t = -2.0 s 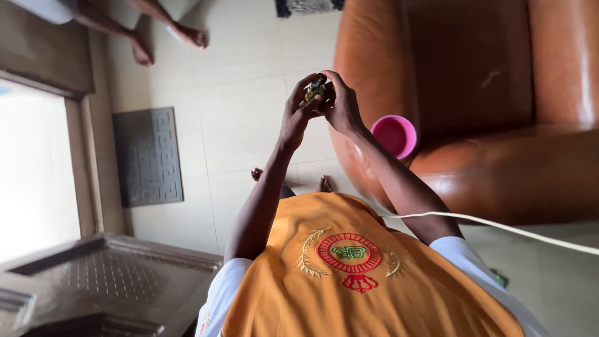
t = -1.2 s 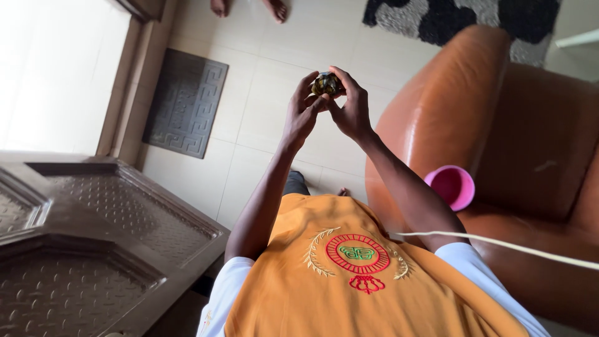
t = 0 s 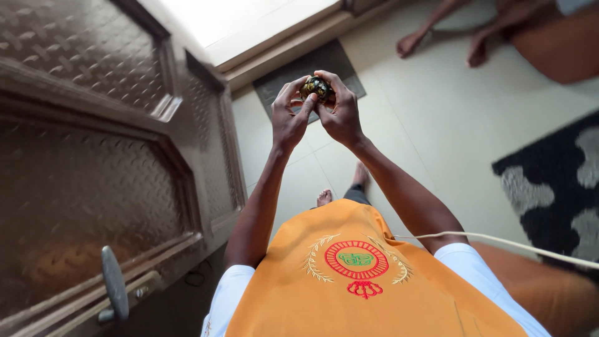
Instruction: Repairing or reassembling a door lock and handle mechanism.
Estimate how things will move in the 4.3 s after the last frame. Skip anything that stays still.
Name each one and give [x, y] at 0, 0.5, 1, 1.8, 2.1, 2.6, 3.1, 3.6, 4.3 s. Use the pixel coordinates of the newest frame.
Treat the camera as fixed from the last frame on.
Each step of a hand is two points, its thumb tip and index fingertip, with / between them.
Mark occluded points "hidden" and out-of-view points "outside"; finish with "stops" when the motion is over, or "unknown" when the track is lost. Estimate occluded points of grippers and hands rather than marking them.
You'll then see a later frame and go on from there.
yellow and dark green scrubbing rag: [315, 89] [236, 40] outside outside outside outside outside outside outside
left hand: [315, 95]/[311, 77] [233, 54]/[222, 33] outside outside outside outside outside outside outside
right hand: [313, 98]/[316, 73] [235, 53]/[228, 25] outside outside outside outside outside outside outside

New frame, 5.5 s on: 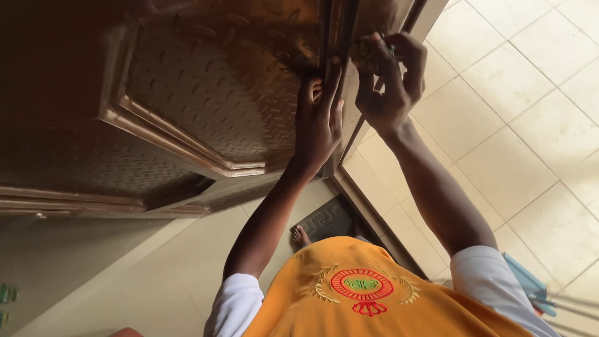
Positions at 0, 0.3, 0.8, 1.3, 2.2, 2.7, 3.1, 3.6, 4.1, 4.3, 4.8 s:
yellow and dark green scrubbing rag: [369, 53] [358, 79] [375, 37] [358, 84] [357, 84] [369, 39] [358, 77] [368, 48] [365, 66] [380, 44] [361, 82]
left hand: [341, 101]/[339, 68] [342, 105]/[337, 72] [337, 104]/[335, 77] [329, 108]/[335, 74] [342, 102]/[337, 71] [346, 85]/[343, 58] [344, 90]/[340, 58] stops
right hand: [363, 53]/[376, 35] [352, 81]/[363, 65] [377, 42]/[386, 20] [348, 86]/[360, 72] [349, 85]/[361, 69] [366, 43]/[377, 25] [351, 80]/[359, 63] [356, 50]/[373, 33] [362, 69]/[370, 54] [368, 49]/[385, 29] [352, 85]/[363, 70]

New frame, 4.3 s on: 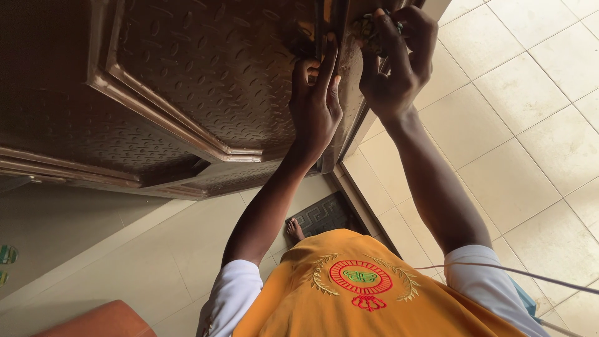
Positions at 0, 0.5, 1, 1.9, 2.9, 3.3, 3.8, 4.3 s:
yellow and dark green scrubbing rag: [373, 31] [356, 70] [385, 13] [392, 9] [390, 11] [352, 68] [390, 7] [355, 68]
right hand: [363, 36]/[377, 14] [347, 74]/[357, 58] [379, 20]/outside [401, 4]/outside [394, 8]/outside [352, 68]/[351, 54] outside [353, 67]/[353, 53]

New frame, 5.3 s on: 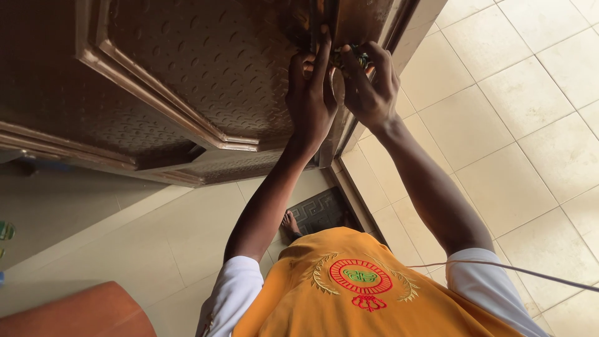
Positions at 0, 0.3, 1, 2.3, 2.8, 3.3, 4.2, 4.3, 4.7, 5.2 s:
yellow and dark green scrubbing rag: [349, 58] [347, 53] [271, 99] [93, 228] outside outside outside outside outside outside
left hand: [335, 69]/[326, 37] [331, 82]/[327, 58] [278, 117]/[253, 93] [115, 258]/[32, 252] outside outside outside outside outside outside
right hand: [347, 61]/[347, 45] [345, 59]/[346, 42] [270, 104]/[269, 80] [90, 217]/[80, 219] outside outside outside outside outside outside

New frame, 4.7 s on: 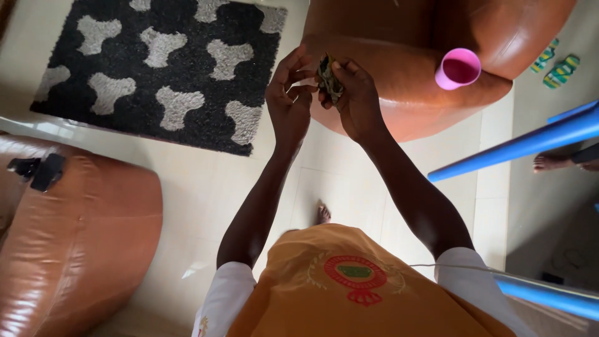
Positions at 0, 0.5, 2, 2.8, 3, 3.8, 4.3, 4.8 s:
yellow and dark green scrubbing rag: [328, 79] [307, 16] outside outside outside [461, 15] [501, 92] [537, 211]
left hand: [305, 92]/[304, 49] [287, 30]/outside outside outside outside [451, 3]/outside [502, 75]/[529, 68] [549, 190]/[574, 193]
right hand: [339, 63]/[330, 67] [314, 0]/[306, 5] outside outside outside [476, 13]/[470, 14] [520, 96]/[512, 91] [555, 222]/[550, 214]

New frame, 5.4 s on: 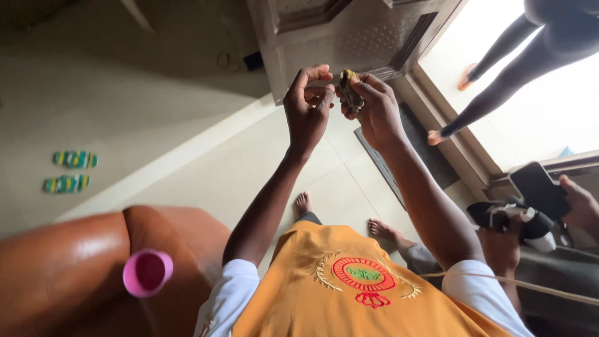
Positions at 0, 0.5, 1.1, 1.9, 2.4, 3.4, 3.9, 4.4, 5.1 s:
yellow and dark green scrubbing rag: [349, 90] outside outside outside outside outside outside outside outside
left hand: [329, 86]/[326, 68] outside outside outside outside outside outside outside outside
right hand: [357, 79]/[348, 78] outside outside outside outside outside outside outside outside

